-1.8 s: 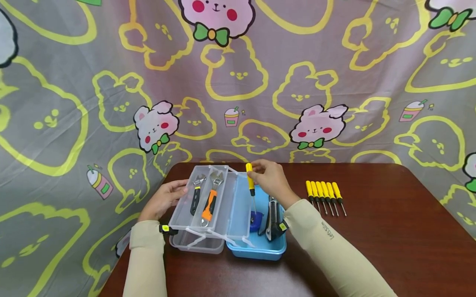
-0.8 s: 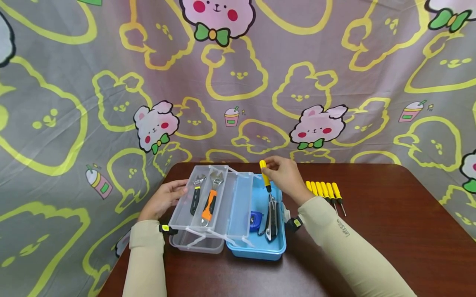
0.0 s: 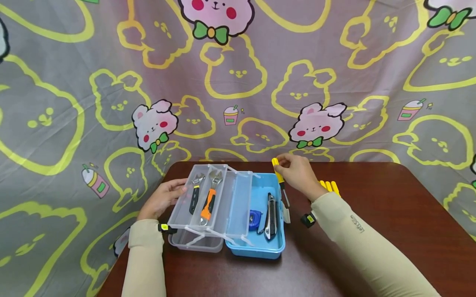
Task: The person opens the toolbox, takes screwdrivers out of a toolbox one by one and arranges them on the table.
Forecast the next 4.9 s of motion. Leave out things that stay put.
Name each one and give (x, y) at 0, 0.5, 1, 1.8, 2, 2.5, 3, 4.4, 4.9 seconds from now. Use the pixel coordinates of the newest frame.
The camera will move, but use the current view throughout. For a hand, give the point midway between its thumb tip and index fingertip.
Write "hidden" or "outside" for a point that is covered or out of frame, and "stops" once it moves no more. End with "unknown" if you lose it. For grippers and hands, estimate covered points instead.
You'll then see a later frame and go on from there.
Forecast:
yellow-handled screwdriver: (280, 179) (289, 178) (297, 179) (308, 179) (311, 178) (320, 177) (326, 178) (340, 180) (341, 184)
right hand: (275, 164) (285, 163) (293, 163) (304, 163) (308, 163) (316, 162) (322, 162) (336, 167) (338, 170)

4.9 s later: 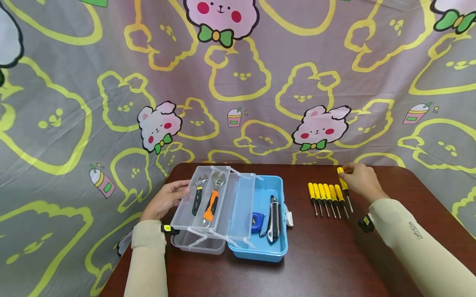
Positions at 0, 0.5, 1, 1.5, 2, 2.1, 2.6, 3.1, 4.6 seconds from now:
yellow-handled screwdriver: (344, 186) (347, 189) (348, 191) (349, 194) (349, 196) stops
right hand: (342, 173) (343, 175) (346, 178) (346, 182) (347, 185) (346, 185) (347, 187) stops

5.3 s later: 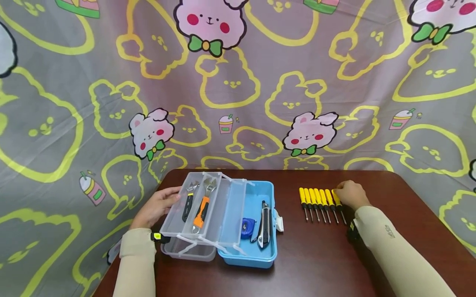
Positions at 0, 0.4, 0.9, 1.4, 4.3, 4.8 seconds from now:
left hand: (180, 192) (181, 192) (177, 194) (175, 203) unknown
right hand: (336, 191) (333, 189) (325, 189) (314, 190) (272, 204) (272, 205)

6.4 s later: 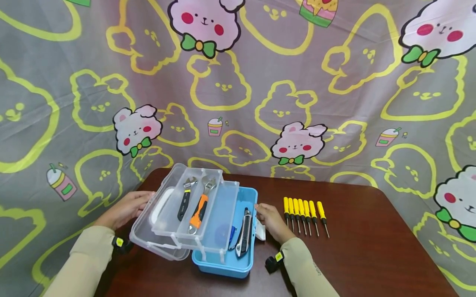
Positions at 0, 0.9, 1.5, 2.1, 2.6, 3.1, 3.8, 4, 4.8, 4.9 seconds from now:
blue toolbox with clear lid: (205, 224) (206, 223) (208, 222) (209, 221) (212, 221) (216, 222) (218, 222) (219, 222) (223, 223) (223, 223)
left hand: (154, 193) (157, 191) (163, 178) (160, 193) (171, 205) (180, 213) (193, 217) (199, 220) (222, 232) (224, 233)
right hand: (254, 210) (254, 211) (255, 210) (255, 210) (254, 210) (255, 220) (260, 230) stops

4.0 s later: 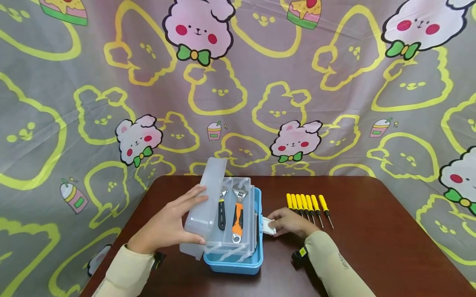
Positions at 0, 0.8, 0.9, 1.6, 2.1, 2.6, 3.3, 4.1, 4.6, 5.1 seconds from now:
blue toolbox with clear lid: (226, 221) (229, 221) (230, 222) (232, 222) (233, 223) stops
left hand: (207, 220) (230, 229) (232, 230) (244, 236) (252, 240) (258, 246) (260, 248) stops
right hand: (266, 226) (267, 223) (268, 223) (269, 223) (270, 219) (271, 216) (267, 214) (264, 213) stops

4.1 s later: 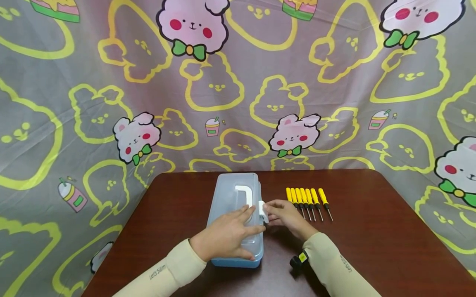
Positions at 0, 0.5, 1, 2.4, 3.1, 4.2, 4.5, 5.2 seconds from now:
left hand: (261, 246) (260, 245) (261, 245) (261, 245) (261, 240) (203, 243) (210, 249) (207, 245)
right hand: (263, 208) (262, 209) (262, 211) (261, 214) (263, 216) (256, 175) (250, 172) (250, 176)

